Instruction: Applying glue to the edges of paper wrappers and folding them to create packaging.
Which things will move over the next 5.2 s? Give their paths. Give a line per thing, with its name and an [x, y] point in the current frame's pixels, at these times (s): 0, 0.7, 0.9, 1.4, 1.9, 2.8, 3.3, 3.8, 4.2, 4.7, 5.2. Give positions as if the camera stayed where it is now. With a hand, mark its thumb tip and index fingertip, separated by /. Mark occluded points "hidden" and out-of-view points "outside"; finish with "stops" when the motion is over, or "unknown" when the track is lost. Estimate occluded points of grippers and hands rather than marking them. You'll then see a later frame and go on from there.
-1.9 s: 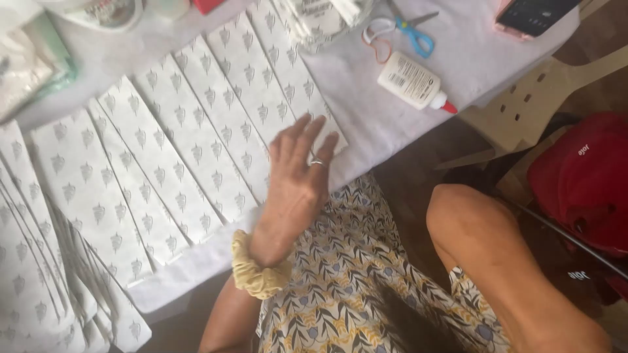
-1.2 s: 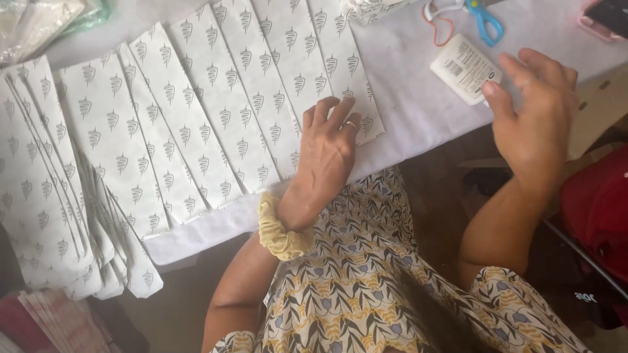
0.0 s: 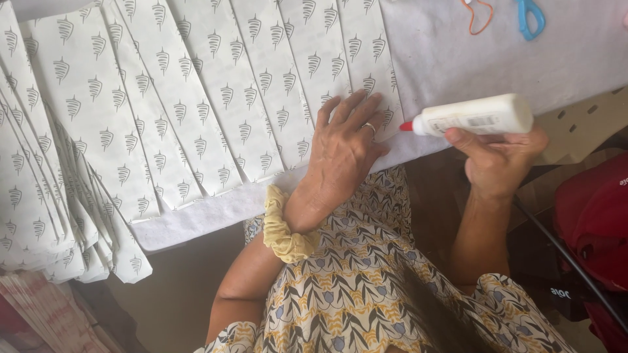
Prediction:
white glue bottle with red nozzle: [471, 117] [457, 119] [444, 121] [459, 120] [390, 133] [445, 128] [356, 141] [384, 136] [380, 135] [329, 142] [334, 142]
left hand: [384, 148]/[381, 117] [373, 120]/[378, 120] [361, 123]/[377, 118] [334, 139]/[327, 148] [347, 154]/[338, 128] [304, 147]/[315, 137] [305, 168]/[294, 148] [298, 156]/[294, 147] [284, 154]/[293, 150] [254, 178]/[249, 176] [261, 180]/[249, 166]
right hand: [446, 127]/[469, 123] [440, 132]/[472, 122] [431, 134]/[459, 123] [446, 134]/[472, 111] [378, 150]/[414, 128] [428, 136]/[451, 120] [345, 158]/[379, 135] [373, 151]/[418, 128] [370, 149]/[385, 128] [324, 162]/[357, 136] [330, 161]/[362, 133]

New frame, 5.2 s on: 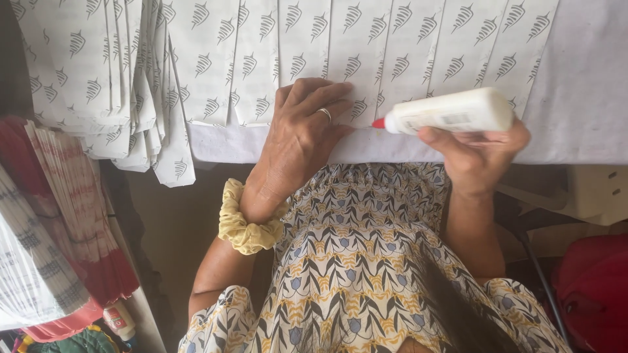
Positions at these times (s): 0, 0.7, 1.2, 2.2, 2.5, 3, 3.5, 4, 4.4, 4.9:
white glue bottle with red nozzle: [447, 113] [463, 117] [357, 108] [377, 109] [370, 97] [271, 104] [284, 105] [307, 93] [217, 101] [238, 97]
left hand: [353, 126]/[350, 106] [318, 104]/[327, 101] [302, 132]/[294, 100] [288, 109]/[291, 100] [252, 102]/[249, 98] [256, 131]/[247, 102] [241, 110]/[247, 100] [206, 98]/[203, 90] [191, 129]/[192, 97] [194, 121]/[193, 98]
right hand: [425, 133]/[493, 112] [442, 133]/[501, 120] [343, 128]/[367, 108] [368, 129]/[412, 105] [363, 118]/[412, 86] [272, 125]/[287, 98] [282, 125]/[296, 96] [305, 117]/[321, 92] [220, 128]/[228, 92] [239, 122]/[249, 86]

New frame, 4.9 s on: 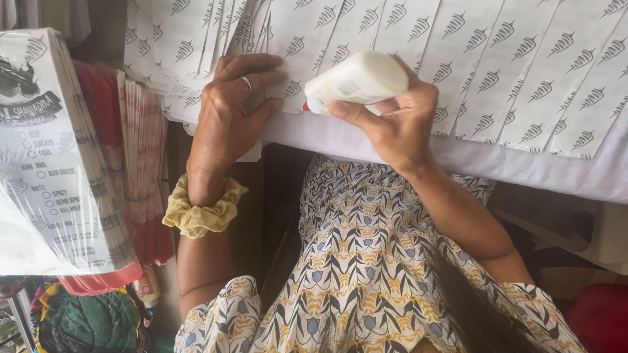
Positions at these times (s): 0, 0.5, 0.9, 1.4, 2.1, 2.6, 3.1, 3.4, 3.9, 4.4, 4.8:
white glue bottle with red nozzle: [355, 82] [354, 83] [344, 85] [315, 83] outside outside stops
white printed paper wrapper: [601, 88] [601, 88] [601, 88] [601, 88] [601, 88] [623, 87] [609, 87] [617, 88] outside outside outside
left hand: [278, 101]/[284, 78] [278, 111]/[282, 80] [279, 95]/[283, 78] [257, 84]/[282, 79] [511, 129]/[528, 108] [597, 156]/[602, 147] [573, 143]/[569, 151] [596, 136]/[585, 145] [587, 134]/[597, 133] [578, 143]/[595, 142] [533, 145]/[554, 138]
right hand: [332, 108]/[351, 74] [332, 106]/[352, 86] [324, 106]/[345, 94] [300, 109]/[317, 77] outside [615, 160]/outside [616, 150]/[614, 152] [616, 140]/outside [627, 136]/outside [610, 140]/outside [567, 148]/[581, 135]

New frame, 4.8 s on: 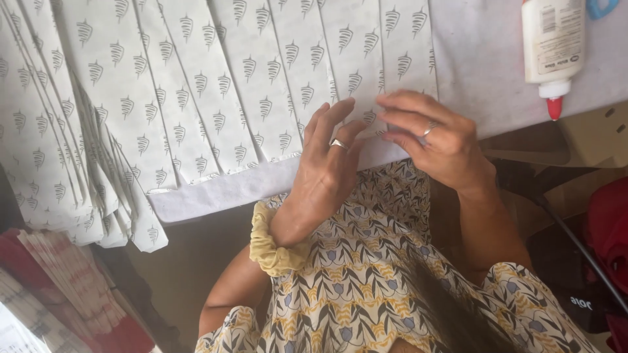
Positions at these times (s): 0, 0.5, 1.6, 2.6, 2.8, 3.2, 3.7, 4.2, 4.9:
white printed paper wrapper: [407, 51] [406, 50] [405, 55] [421, 50] [434, 45] stops
white printed paper wrapper: [354, 59] [352, 60] [345, 72] [362, 68] stops
white printed paper wrapper: [305, 67] [305, 67] [305, 67] [301, 80] [301, 79] [307, 81] [304, 82] [302, 82] [296, 82]
left hand: [353, 136]/[363, 125] [351, 137]/[350, 137] [353, 128]/[350, 122] [301, 150]/[302, 141] [297, 150]/[311, 135] [313, 157]/[300, 121] [310, 145]/[309, 149] [299, 141]/[294, 142] [303, 145]/[302, 135]
right hand: [384, 125]/[379, 114] [381, 127]/[380, 127] [375, 117]/[376, 113] [401, 103]/[381, 97] [362, 130]/[354, 122] [339, 147]/[340, 137] [339, 132]/[344, 137] [331, 131]/[334, 123] [327, 133]/[333, 125]

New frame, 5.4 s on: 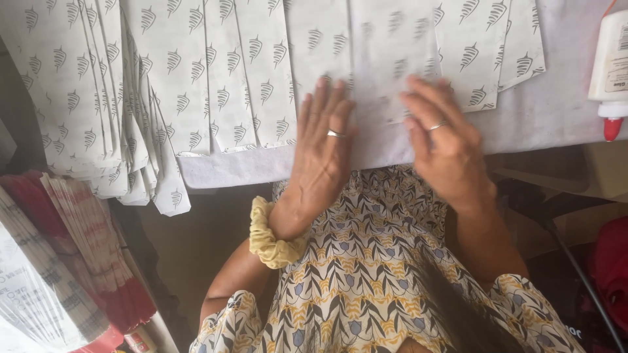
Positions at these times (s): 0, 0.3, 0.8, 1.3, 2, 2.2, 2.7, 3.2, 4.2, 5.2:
white printed paper wrapper: [397, 57] [432, 56] stops
white printed paper wrapper: [323, 59] [354, 61] [355, 62] [354, 65] [351, 66] [352, 64] [350, 68] [395, 60] [402, 60] [402, 60]
white printed paper wrapper: [267, 69] [267, 69] [267, 69] [267, 69] [267, 69] [267, 69] [267, 69] [307, 65] [336, 69] [334, 70]
left hand: [339, 129]/[359, 103] [353, 138]/[360, 112] [350, 140]/[344, 137] [351, 133]/[348, 138] [362, 130]/[343, 111] [350, 126]/[340, 114] [330, 131]/[330, 131] [324, 129]/[348, 87] [326, 143]/[323, 112] [310, 133]/[314, 120]
right hand: [411, 115]/[404, 95] [391, 134]/[389, 117] [378, 133]/[382, 130] [376, 124]/[383, 127] [373, 124]/[382, 120] [377, 124]/[384, 120] [391, 117]/[384, 116] [410, 114]/[402, 103] [357, 137]/[361, 135] [355, 125]/[359, 118]

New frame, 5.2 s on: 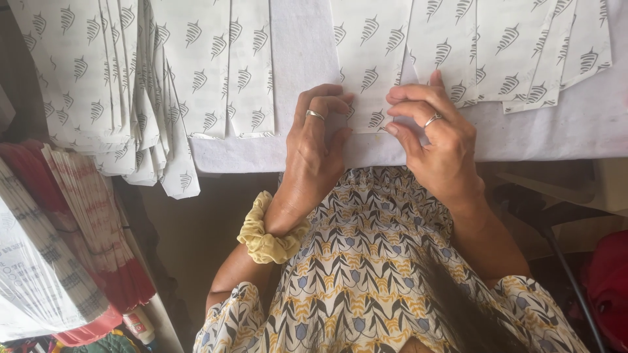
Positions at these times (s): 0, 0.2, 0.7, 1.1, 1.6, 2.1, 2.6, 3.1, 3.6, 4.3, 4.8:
white printed paper wrapper: [371, 57] [370, 56] [367, 63] [378, 64] [435, 60] stops
white printed paper wrapper: [251, 65] [251, 65] [251, 65] [248, 58] [337, 60] [346, 61] [346, 60] [345, 61] [347, 62] [377, 56] [427, 47]
left hand: [336, 122]/[343, 109] [368, 120]/[348, 98] [329, 122]/[349, 113] [254, 141]/[272, 68] [340, 137]/[338, 90] [332, 138]/[333, 105] [340, 126]/[334, 130] [321, 127]/[323, 114] [326, 123]/[325, 109] [274, 181]/[285, 143] [208, 137]/[210, 99]
right hand: [383, 117]/[389, 111] [383, 116]/[388, 109] [383, 121]/[387, 115] [377, 120]/[375, 93] [360, 133]/[364, 114] [362, 133]/[369, 127] [364, 116]/[373, 125] [368, 114]/[368, 112] [369, 112]/[367, 108] [418, 102]/[419, 92] [411, 104]/[421, 92]

